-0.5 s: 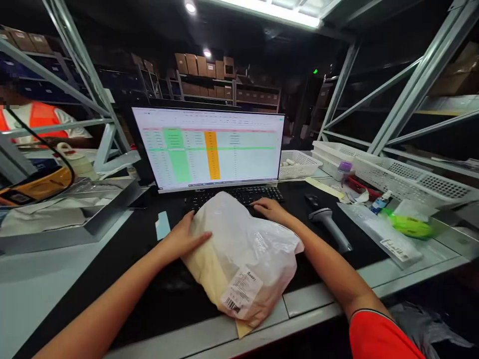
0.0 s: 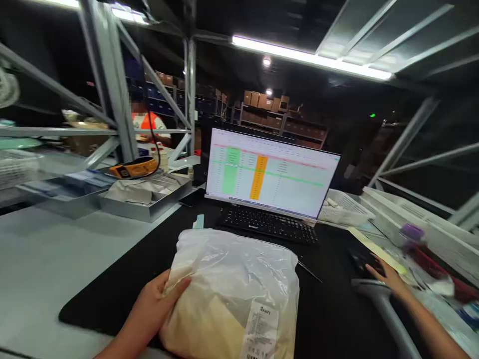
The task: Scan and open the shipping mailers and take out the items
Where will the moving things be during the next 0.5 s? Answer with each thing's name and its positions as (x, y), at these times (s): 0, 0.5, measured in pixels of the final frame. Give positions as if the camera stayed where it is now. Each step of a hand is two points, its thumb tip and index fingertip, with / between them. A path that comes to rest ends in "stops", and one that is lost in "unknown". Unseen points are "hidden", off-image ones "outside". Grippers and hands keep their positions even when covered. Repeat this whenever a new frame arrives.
black computer mouse: (368, 263) (357, 258)
left hand: (195, 274)/(191, 275) (174, 288)/(170, 284)
right hand: (370, 263)/(370, 254) (353, 262)/(353, 249)

